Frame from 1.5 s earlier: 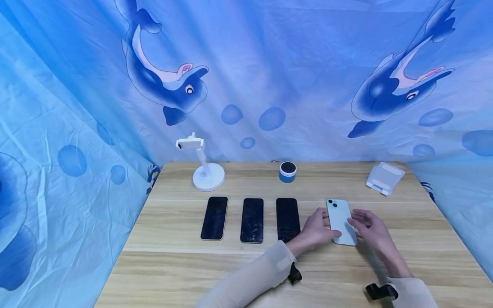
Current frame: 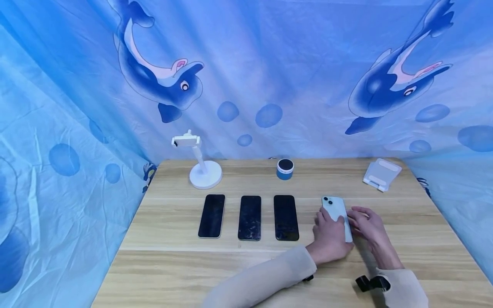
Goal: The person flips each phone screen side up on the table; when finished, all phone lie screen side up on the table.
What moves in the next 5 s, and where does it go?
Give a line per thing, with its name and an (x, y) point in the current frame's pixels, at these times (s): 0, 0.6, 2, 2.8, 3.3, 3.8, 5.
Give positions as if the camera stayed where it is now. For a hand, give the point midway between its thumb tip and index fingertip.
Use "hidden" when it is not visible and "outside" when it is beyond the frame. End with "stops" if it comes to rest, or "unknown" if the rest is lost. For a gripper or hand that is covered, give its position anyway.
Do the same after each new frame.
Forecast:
light blue smartphone: (337, 219) (337, 219) (336, 218) (334, 216) (333, 214) (330, 213) (319, 213)
left hand: (347, 234) (347, 235) (348, 233) (344, 225) (341, 222) (337, 220) (318, 215)
right hand: (349, 211) (350, 211) (348, 217) (342, 209) (340, 207) (336, 207) (319, 212)

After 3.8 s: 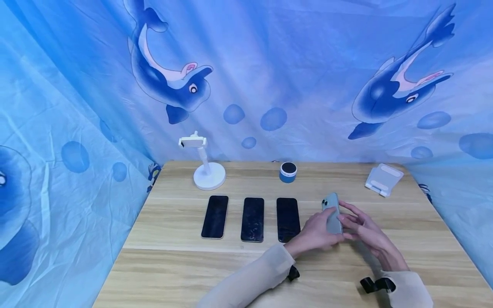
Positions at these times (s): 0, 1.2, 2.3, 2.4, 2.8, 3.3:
light blue smartphone: (333, 216) (321, 215) (321, 220) stops
left hand: (340, 222) (320, 218) (309, 223) (310, 223) (314, 224) (314, 224)
right hand: (338, 209) (322, 214) (325, 219) stops

